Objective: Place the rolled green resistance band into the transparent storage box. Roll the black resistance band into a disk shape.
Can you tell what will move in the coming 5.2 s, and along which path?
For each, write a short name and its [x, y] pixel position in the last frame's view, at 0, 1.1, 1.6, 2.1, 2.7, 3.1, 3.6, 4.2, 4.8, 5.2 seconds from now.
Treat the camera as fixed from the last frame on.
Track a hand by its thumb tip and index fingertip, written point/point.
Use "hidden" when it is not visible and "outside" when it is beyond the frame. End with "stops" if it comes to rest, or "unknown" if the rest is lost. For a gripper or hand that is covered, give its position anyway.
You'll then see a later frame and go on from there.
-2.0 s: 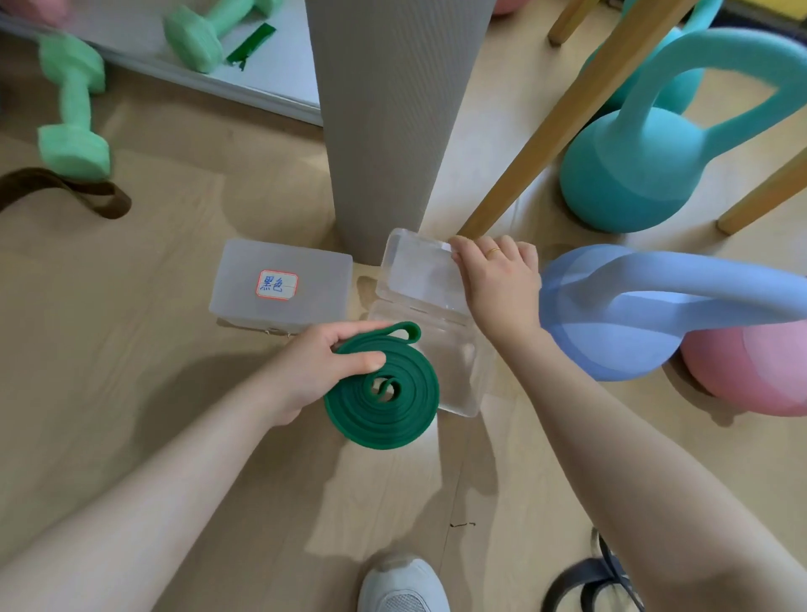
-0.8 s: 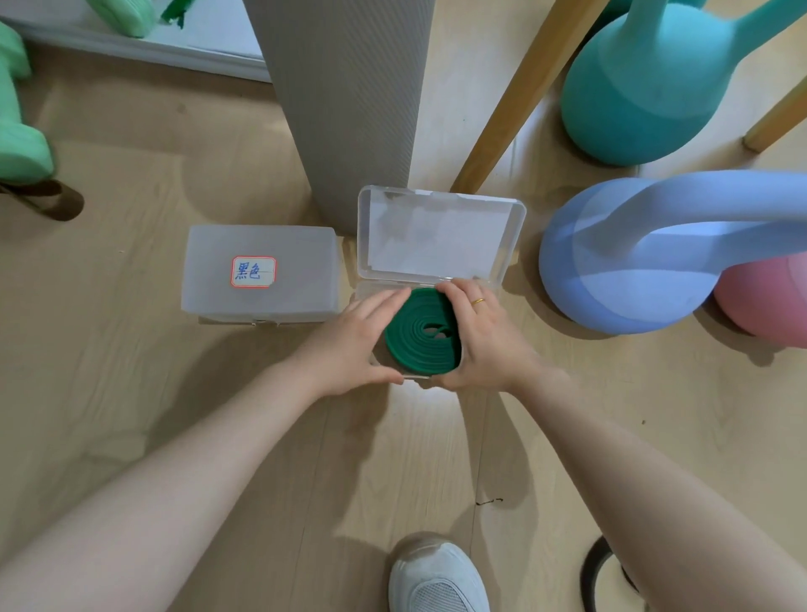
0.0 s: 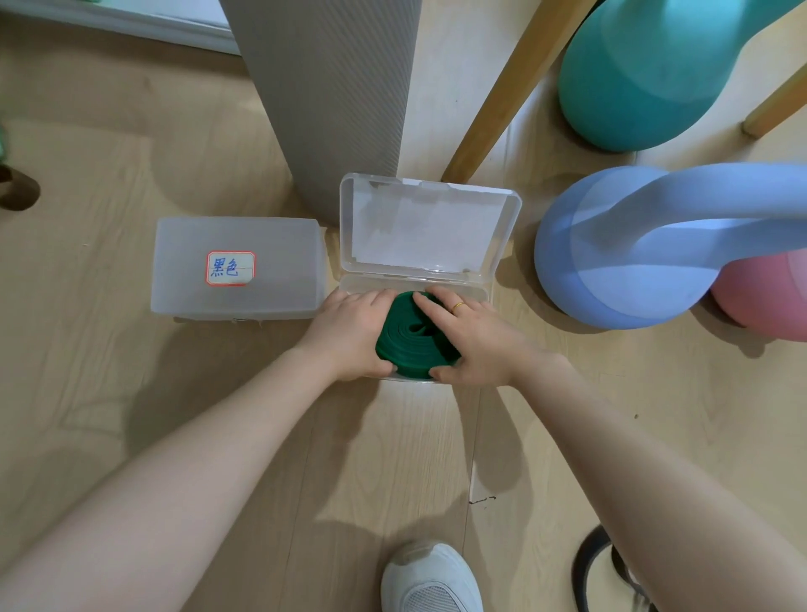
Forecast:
rolled green resistance band: [417, 334] [419, 343] [428, 289] stops
transparent storage box with open lid: [422, 280] [423, 293] [425, 249] [417, 251] [423, 255] stops
black resistance band: [603, 568] [603, 568] [603, 568] [603, 568] outside [683, 609] outside outside outside outside
left hand: [403, 357]/[405, 284] [379, 415]/[375, 377] [416, 327]/[404, 300] [357, 363]/[370, 350] [567, 560]/[561, 542] [576, 591]/[585, 567] outside outside outside outside
right hand: [425, 369]/[414, 287] [413, 415]/[422, 338] [463, 340]/[454, 323] [461, 486]/[471, 447] outside/[629, 608] outside/[653, 577] outside outside outside outside

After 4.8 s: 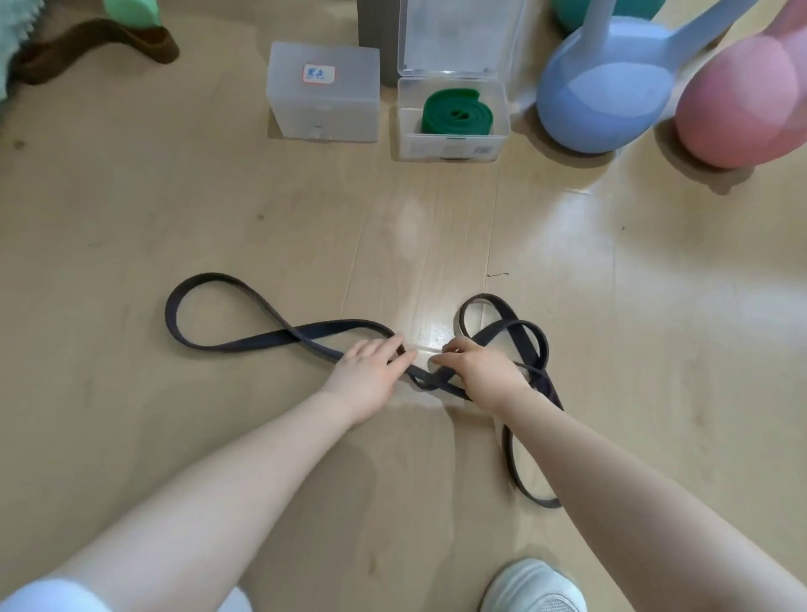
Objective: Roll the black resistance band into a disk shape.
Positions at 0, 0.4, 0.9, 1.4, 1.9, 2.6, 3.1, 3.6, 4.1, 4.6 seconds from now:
black resistance band: [422, 375] [411, 381] [438, 353] hidden hidden hidden hidden [364, 260] [400, 291] [435, 253]
left hand: [390, 370]/[411, 338] [346, 440]/[359, 424] [390, 303]/[387, 287] unknown
right hand: [465, 377]/[432, 360] [418, 389]/[418, 379] [459, 270]/[437, 232] unknown

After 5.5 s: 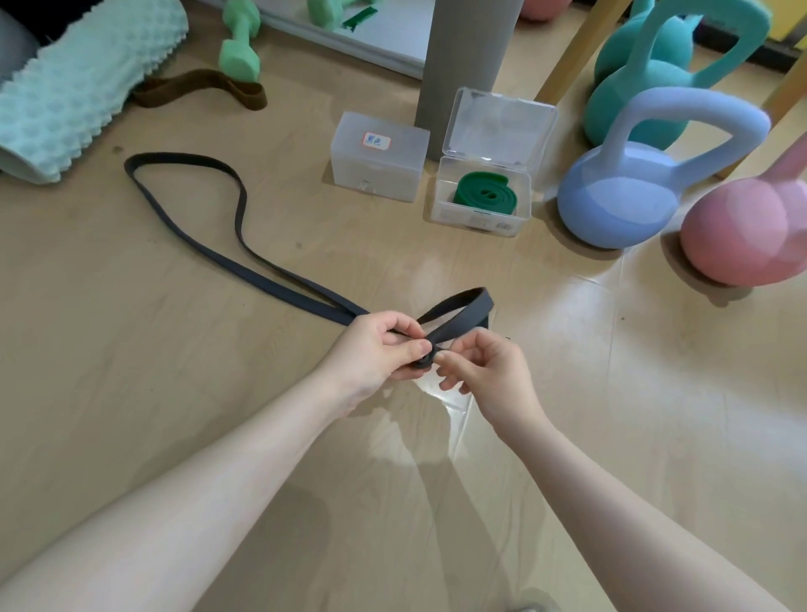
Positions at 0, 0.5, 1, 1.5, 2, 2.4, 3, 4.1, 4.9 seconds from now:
black resistance band: [422, 338] [418, 350] [416, 356] [409, 372] [416, 368] [431, 376] [436, 361] [431, 370] [442, 374]
left hand: [427, 344]/[425, 339] [419, 374]/[418, 356] [418, 370]/[418, 358] [412, 383]/[412, 360] [406, 363]/[409, 344] [421, 380]/[429, 365] [427, 364]/[426, 352] [445, 371]/[434, 331] [440, 373]/[423, 370]
right hand: [434, 353]/[449, 359] [426, 356]/[444, 319] [427, 371]/[430, 351] [416, 392]/[422, 371] [410, 385]/[421, 366] [430, 384]/[442, 373] [445, 360]/[445, 355] [440, 361]/[438, 353] [447, 386]/[442, 355]

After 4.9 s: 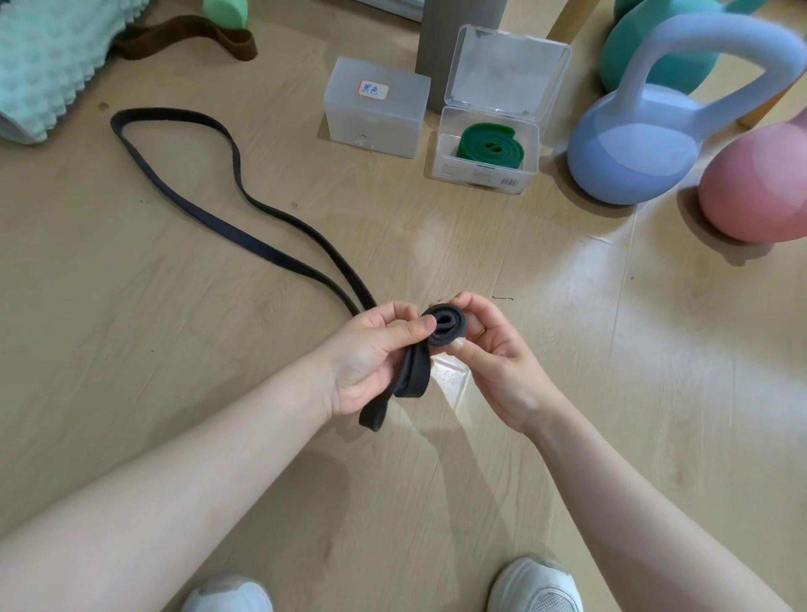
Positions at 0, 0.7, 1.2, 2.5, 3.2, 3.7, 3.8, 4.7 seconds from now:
black resistance band: [439, 327] [422, 348] [442, 327] [432, 315] [411, 348] [441, 317] [441, 318] [404, 354]
left hand: [435, 326]/[418, 323] [421, 348]/[406, 340] [432, 331]/[423, 324] [425, 306]/[416, 301] [420, 337]/[409, 320] [436, 316]/[430, 294] [436, 317]/[430, 295] [402, 351]/[400, 330]
right hand: [444, 340]/[439, 308] [429, 344]/[435, 329] [455, 319]/[448, 304] [445, 318]/[455, 308] [415, 355]/[421, 330] [446, 323]/[461, 303] [445, 325]/[462, 306] [418, 355]/[421, 334]

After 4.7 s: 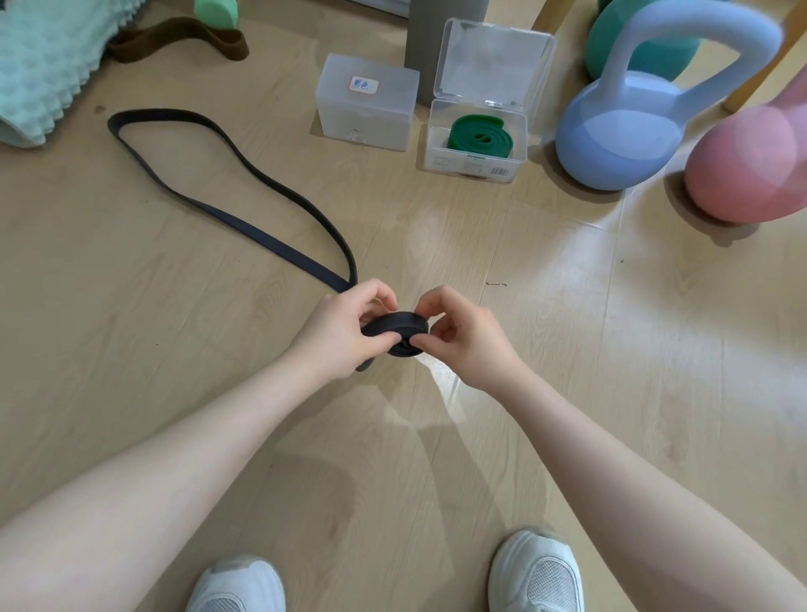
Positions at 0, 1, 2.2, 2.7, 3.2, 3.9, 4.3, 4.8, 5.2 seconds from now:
black resistance band: [401, 334] [432, 308] [383, 320] [430, 278] outside [427, 57] [404, 105] [433, 133] [428, 187]
left hand: [399, 332]/[396, 311] [411, 309]/[404, 309] [386, 297]/[418, 297] [419, 251]/[420, 246] [435, 24]/outside [403, 67]/[397, 14] [387, 91]/[388, 85] [427, 133]/[406, 103] [432, 181]/[450, 154]
right hand: [414, 335]/[416, 316] [449, 308]/[456, 294] [399, 321]/[362, 264] [441, 277]/[431, 259] [483, 14]/outside [453, 79]/outside [445, 104]/[444, 56] [457, 132]/[441, 57] [439, 175]/[451, 77]

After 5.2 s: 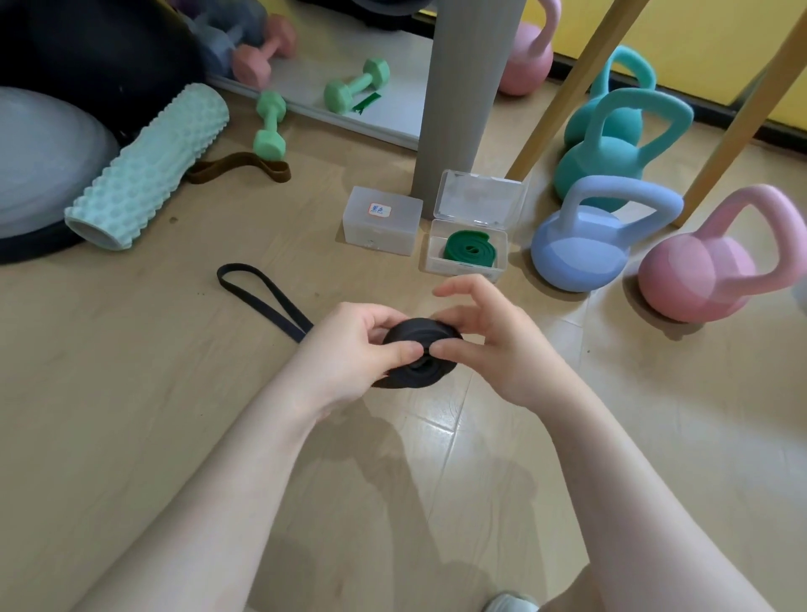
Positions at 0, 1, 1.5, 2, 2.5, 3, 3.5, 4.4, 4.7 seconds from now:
black resistance band: [420, 352] [417, 300] [425, 300] [429, 311] [419, 375] [390, 320] [405, 296] [409, 327] [398, 319]
left hand: [423, 346]/[433, 332] [401, 297]/[415, 276] [403, 294]/[421, 276] [411, 313]/[425, 293] [429, 358]/[416, 357] [383, 304]/[379, 295] [396, 292]/[391, 273] [405, 320]/[409, 290] [385, 310]/[389, 278]
right hand: [427, 343]/[432, 303] [436, 302]/[443, 286] [448, 296]/[453, 282] [446, 312]/[444, 270] [427, 357]/[422, 314] [434, 327]/[454, 296] [424, 313]/[438, 288] [426, 319]/[432, 283] [420, 321]/[438, 275]

